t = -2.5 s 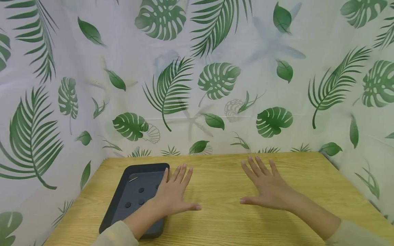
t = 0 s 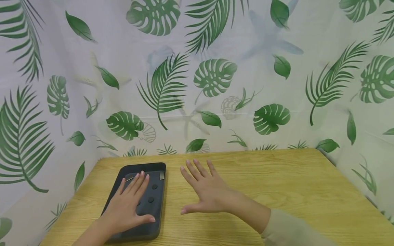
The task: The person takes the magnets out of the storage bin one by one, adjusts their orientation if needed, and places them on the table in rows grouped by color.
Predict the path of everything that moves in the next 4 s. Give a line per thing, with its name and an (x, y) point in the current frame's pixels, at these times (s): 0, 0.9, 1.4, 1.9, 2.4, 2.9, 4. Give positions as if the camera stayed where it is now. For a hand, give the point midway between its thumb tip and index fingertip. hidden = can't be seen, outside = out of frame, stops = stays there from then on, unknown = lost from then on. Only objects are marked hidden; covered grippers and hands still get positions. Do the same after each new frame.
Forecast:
left hand: (162, 190) (146, 193) (138, 194) (132, 200) (127, 205) (125, 208) (124, 208)
right hand: (188, 182) (170, 193) unknown

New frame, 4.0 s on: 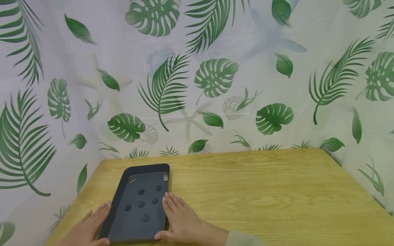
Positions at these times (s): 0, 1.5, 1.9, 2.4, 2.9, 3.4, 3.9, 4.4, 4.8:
dark gray storage bin: (137, 202) (147, 201) (149, 200) (152, 199) (157, 198) (162, 197) (167, 196) (172, 196) (177, 196)
left hand: (126, 211) (136, 210) (137, 210) (140, 208) (145, 207) (150, 206) (154, 206) (160, 205) (164, 205)

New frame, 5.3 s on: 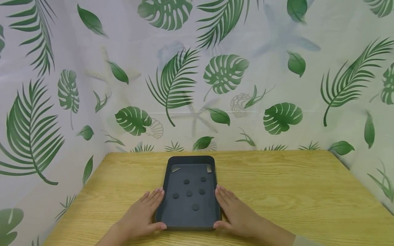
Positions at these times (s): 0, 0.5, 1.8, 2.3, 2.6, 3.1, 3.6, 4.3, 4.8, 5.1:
dark gray storage bin: (189, 192) (196, 191) (210, 192) (217, 193) (222, 194) (227, 195) (228, 197) stops
left hand: (174, 200) (180, 199) (193, 201) (201, 202) (204, 203) (208, 204) (208, 206) (207, 208) stops
right hand: (219, 200) (226, 198) (240, 199) (248, 201) (252, 202) (256, 203) stops

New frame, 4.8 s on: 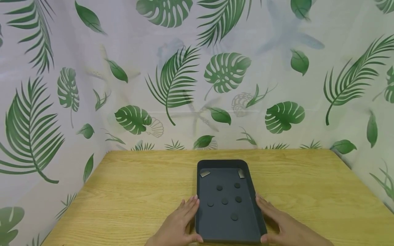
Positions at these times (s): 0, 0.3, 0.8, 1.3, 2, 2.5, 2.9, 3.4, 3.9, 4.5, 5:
right hand: (258, 206) (258, 206) (252, 200) (246, 197) (240, 198) (237, 203) (236, 207) (235, 209) stops

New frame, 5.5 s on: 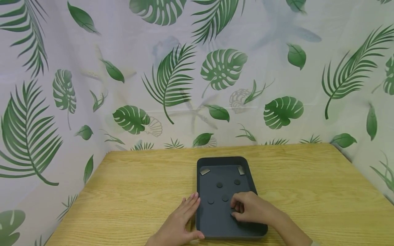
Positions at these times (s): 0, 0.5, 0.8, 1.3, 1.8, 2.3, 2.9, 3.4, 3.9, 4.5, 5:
round black magnet: (233, 211) (236, 204) (239, 200) (249, 190) (256, 183) (263, 177) (263, 174) (263, 170) (259, 166) stops
right hand: (235, 205) (239, 199) (242, 195) (250, 187) (259, 180) (264, 175) (264, 172) (264, 168) (260, 164) stops

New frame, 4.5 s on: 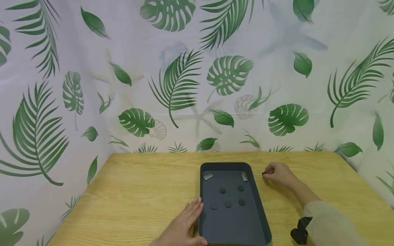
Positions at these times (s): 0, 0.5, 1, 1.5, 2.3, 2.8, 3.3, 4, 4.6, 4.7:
right hand: (265, 171) (265, 171) (263, 171) (264, 170) (264, 174) (264, 174) (259, 176) (248, 180) (245, 189) (245, 190)

